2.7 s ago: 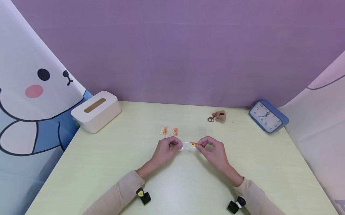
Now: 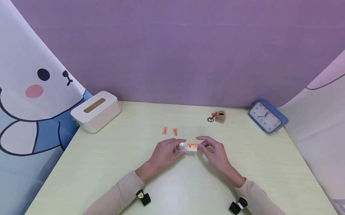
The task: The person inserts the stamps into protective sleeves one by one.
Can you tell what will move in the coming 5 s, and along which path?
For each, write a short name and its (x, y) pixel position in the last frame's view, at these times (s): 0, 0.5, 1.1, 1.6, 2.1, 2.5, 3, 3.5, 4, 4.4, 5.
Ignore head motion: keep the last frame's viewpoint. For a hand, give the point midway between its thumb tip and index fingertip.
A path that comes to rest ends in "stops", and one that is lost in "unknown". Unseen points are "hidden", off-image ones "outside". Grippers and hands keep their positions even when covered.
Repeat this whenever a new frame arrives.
orange and white stamp: (192, 146) (191, 146) (190, 146) (189, 146) (188, 147) (187, 147) (187, 148) (189, 151) (189, 151) (187, 147) (185, 141)
right hand: (197, 143) (198, 148) (196, 149) (196, 149) (195, 149) (195, 149) (195, 147) (194, 145) (196, 144) (203, 144) (218, 147)

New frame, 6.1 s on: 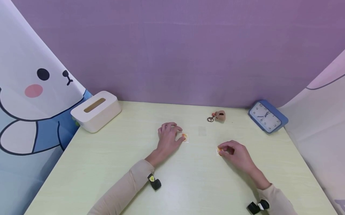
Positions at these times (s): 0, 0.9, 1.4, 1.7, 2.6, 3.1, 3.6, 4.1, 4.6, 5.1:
orange and white stamp: (219, 151) (220, 153) (220, 152) (220, 151) (219, 150) (219, 150) (219, 150) (219, 150) (215, 150) (209, 149)
clear plastic sleeve: (202, 131) (202, 131) (202, 131) (202, 131) hidden hidden (193, 149) (188, 152) stops
left hand: (182, 135) (184, 134) (191, 133) (198, 135) (196, 154) (193, 153) (195, 151) (191, 152) (188, 152) (187, 151)
right hand: (218, 151) (219, 152) (219, 149) (220, 149) (221, 148) (221, 148) (221, 148) (220, 148) (217, 149) (211, 149)

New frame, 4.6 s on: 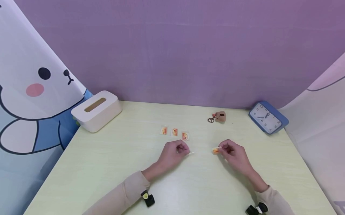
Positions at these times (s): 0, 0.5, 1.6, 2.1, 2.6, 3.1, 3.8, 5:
orange and white stamp: (216, 150) (209, 149) (199, 150) (198, 151) (198, 151) (198, 151) (196, 149) (194, 149)
right hand: (218, 149) (212, 149) (201, 150) stops

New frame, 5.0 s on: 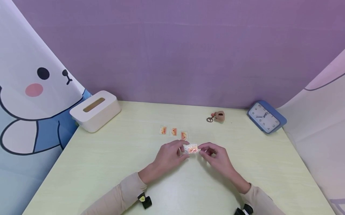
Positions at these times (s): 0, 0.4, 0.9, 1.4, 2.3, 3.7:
orange and white stamp: (193, 149) (192, 149) (191, 149) (191, 149) (197, 148) (198, 137)
clear plastic sleeve: (190, 149) (190, 148) (190, 149) (191, 148) (197, 147) (197, 137)
left hand: (188, 150) (188, 150) (188, 150) (189, 151) (188, 154) (172, 159)
right hand: (198, 151) (199, 150) (199, 150) (196, 151) (198, 146) (197, 134)

